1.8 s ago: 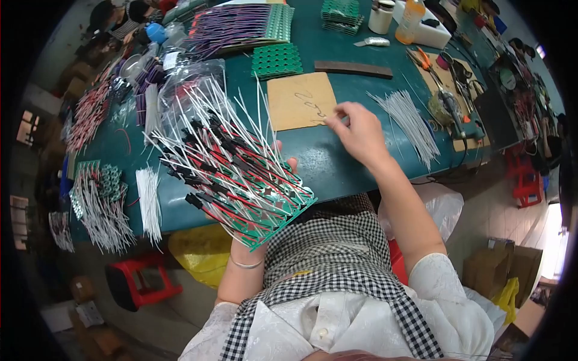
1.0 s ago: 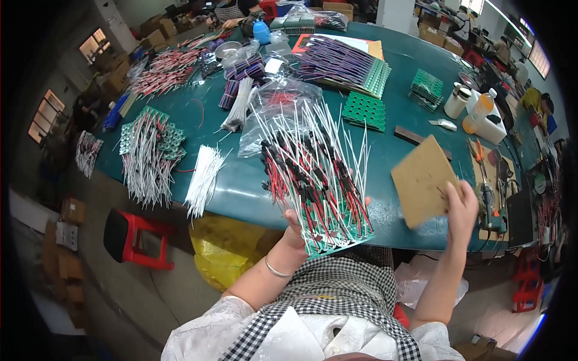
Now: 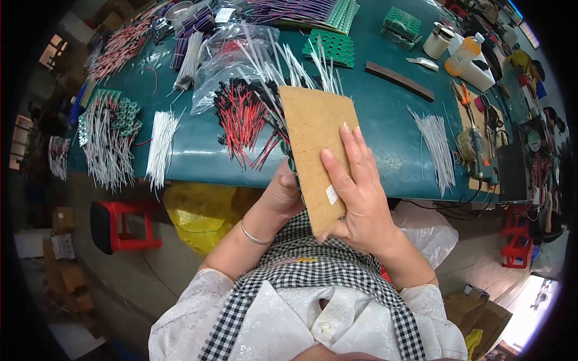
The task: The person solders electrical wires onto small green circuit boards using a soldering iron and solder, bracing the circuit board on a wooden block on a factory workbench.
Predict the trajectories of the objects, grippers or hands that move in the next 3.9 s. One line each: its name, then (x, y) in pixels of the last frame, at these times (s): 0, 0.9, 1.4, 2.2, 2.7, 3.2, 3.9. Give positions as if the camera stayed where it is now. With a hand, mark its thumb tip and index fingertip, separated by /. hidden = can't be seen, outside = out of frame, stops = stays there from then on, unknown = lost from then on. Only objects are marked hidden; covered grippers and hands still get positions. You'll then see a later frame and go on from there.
green circuit board panel with wires: (287, 135) (365, 144) (358, 154) (360, 152) (343, 163) stops
square tan wooden board: (321, 153) (366, 162) (341, 160) stops
dark flat metal bar: (400, 80) (400, 80) (400, 80) (400, 80) (400, 80) (399, 80) (381, 111)
left hand: (283, 175)/(334, 136) (380, 168)/(343, 136) (373, 174)/(345, 128) (372, 170)/(366, 119) (346, 190)/(349, 162) stops
right hand: (310, 212)/(317, 152) (383, 178)/(373, 150) (391, 210)/(382, 209) (370, 161)/(369, 146) (357, 166)/(356, 144) (375, 77)/(375, 66) (367, 145)/(354, 130)

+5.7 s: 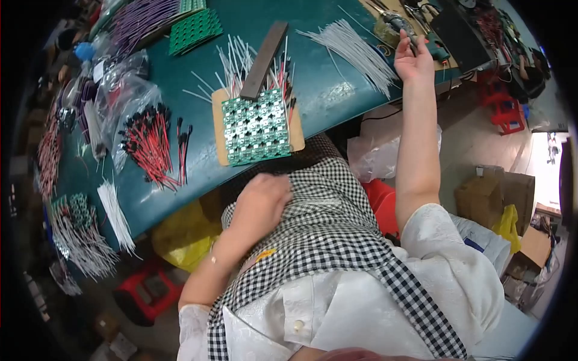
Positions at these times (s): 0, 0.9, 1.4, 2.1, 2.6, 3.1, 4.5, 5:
soldering iron: (407, 34) (365, 99) (261, 171) (339, 101) (265, 165) (272, 125) (271, 161) (274, 153)
thin solder wire: hidden (147, 242) (284, 195) (265, 197) (244, 188) (225, 181) (235, 179) (241, 175)
left hand: (286, 191)/(288, 174) (145, 251)/(151, 253) (286, 211)/(289, 196) (217, 242)/(219, 243) (260, 224)/(244, 189) (224, 190)/(219, 191) (236, 188)/(229, 187) (241, 187)/(234, 183)
right hand: (421, 35)/(408, 33) (370, 132)/(392, 123) (286, 191)/(287, 193) (348, 134)/(356, 128) (296, 198)/(286, 187) (343, 153)/(299, 104) (283, 173)/(281, 149) (284, 161)/(279, 143)

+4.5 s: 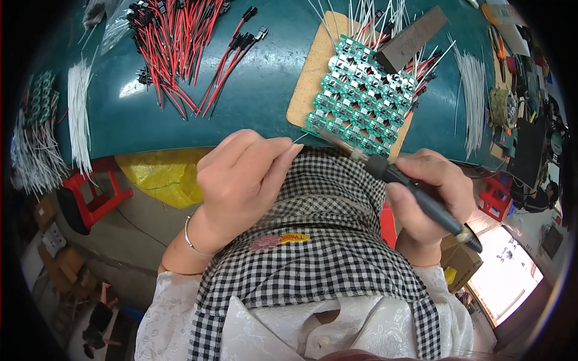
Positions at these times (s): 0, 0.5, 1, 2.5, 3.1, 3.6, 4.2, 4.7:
soldering iron: (399, 180) (407, 174) (408, 177) (399, 191) (415, 185) (409, 192) (412, 194) (417, 196)
thin solder wire: (299, 139) (308, 138) (308, 138) (317, 138) (325, 143) (321, 150) (331, 145) (330, 155)
left hand: (291, 150)/(287, 147) (296, 151)/(296, 145) (295, 152)/(295, 146) (311, 148)/(310, 143) (315, 154)/(314, 152) (314, 157)/(313, 157) (320, 156)/(323, 152) (321, 161)/(321, 158)
right hand: (383, 188)/(402, 162) (392, 175)/(405, 153) (390, 191)/(403, 158) (387, 199)/(405, 174) (405, 188)/(418, 167) (394, 197)/(406, 176) (396, 199)/(414, 177) (402, 201)/(418, 181)

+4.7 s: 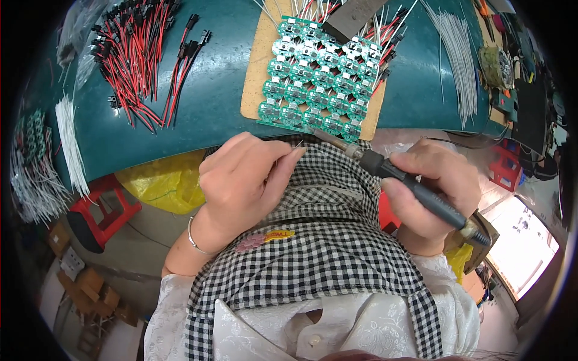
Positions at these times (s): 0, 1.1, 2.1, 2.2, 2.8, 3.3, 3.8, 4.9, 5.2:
soldering iron: (398, 177) (417, 178) (410, 183) (425, 182) (414, 182) (434, 190) (417, 187) (419, 179) (432, 183)
thin solder wire: (299, 143) (306, 145) (314, 149) (314, 147) (324, 138) (326, 145) (330, 138) (330, 143) (329, 147)
left hand: (292, 151)/(288, 148) (301, 151)/(297, 148) (306, 153)/(305, 150) (310, 151)/(307, 147) (317, 149)/(318, 144) (312, 154)/(314, 153) (320, 150)/(322, 143) (318, 151)/(321, 150) (320, 153)/(321, 153)
right hand: (382, 183)/(398, 159) (405, 185)/(419, 161) (392, 191)/(409, 168) (413, 191)/(427, 165) (401, 192)/(413, 171) (420, 197)/(437, 175) (401, 191)/(417, 170) (409, 180)/(423, 162) (422, 185)/(433, 163)

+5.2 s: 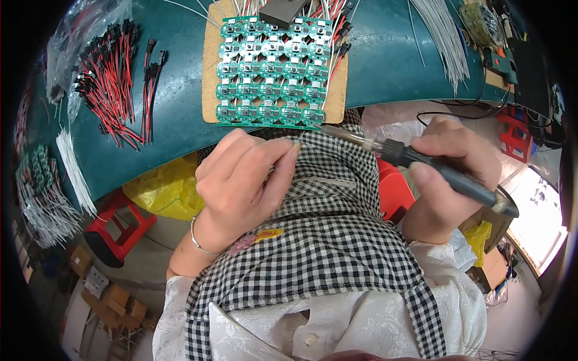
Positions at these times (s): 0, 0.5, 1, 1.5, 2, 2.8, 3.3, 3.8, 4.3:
soldering iron: (416, 162) (416, 153) (408, 159) (396, 144) (319, 124) (332, 114) (336, 110) (352, 116) (345, 128)
thin solder wire: (299, 137) (310, 133) (312, 130) (225, 129) (227, 109) (226, 119) (240, 110) (241, 120) (246, 112)
left hand: (292, 145)/(289, 145) (299, 143)/(298, 141) (303, 144)/(302, 142) (220, 143)/(213, 141) (225, 121)/(217, 119) (225, 128)/(216, 135) (239, 122)/(231, 122) (237, 133)/(227, 137) (243, 126)/(236, 124)
right hand: (404, 165)/(415, 139) (406, 161)/(413, 135) (402, 177)/(407, 148) (381, 177)/(402, 122) (306, 137)/(310, 107) (323, 127)/(321, 90) (328, 125)/(318, 89) (343, 140)/(347, 93) (332, 137)/(337, 105)

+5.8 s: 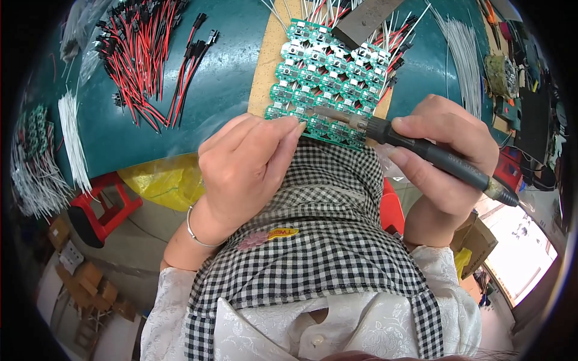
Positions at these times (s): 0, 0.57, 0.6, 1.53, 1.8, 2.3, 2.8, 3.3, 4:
soldering iron: (410, 143) (421, 152) (420, 152) (424, 156) (412, 146) (418, 147) (410, 150) (416, 153) (432, 163)
thin solder wire: (302, 116) (297, 128) (302, 128) (295, 133) (294, 134) (295, 134) (295, 136) (315, 128) (313, 133)
left hand: (294, 128)/(293, 124) (292, 136)/(288, 135) (292, 137)/(290, 136) (290, 139)/(281, 143) (287, 142)/(282, 143) (287, 143)/(283, 142) (286, 145)/(281, 145) (304, 140)/(305, 134) (304, 142)/(302, 139)
right hand: (395, 162)/(401, 122) (402, 171)/(413, 131) (404, 170)/(416, 131) (413, 171)/(427, 137) (401, 162)/(411, 125) (402, 163)/(413, 124) (400, 171)/(409, 131) (407, 162)/(415, 137) (419, 175)/(432, 145)

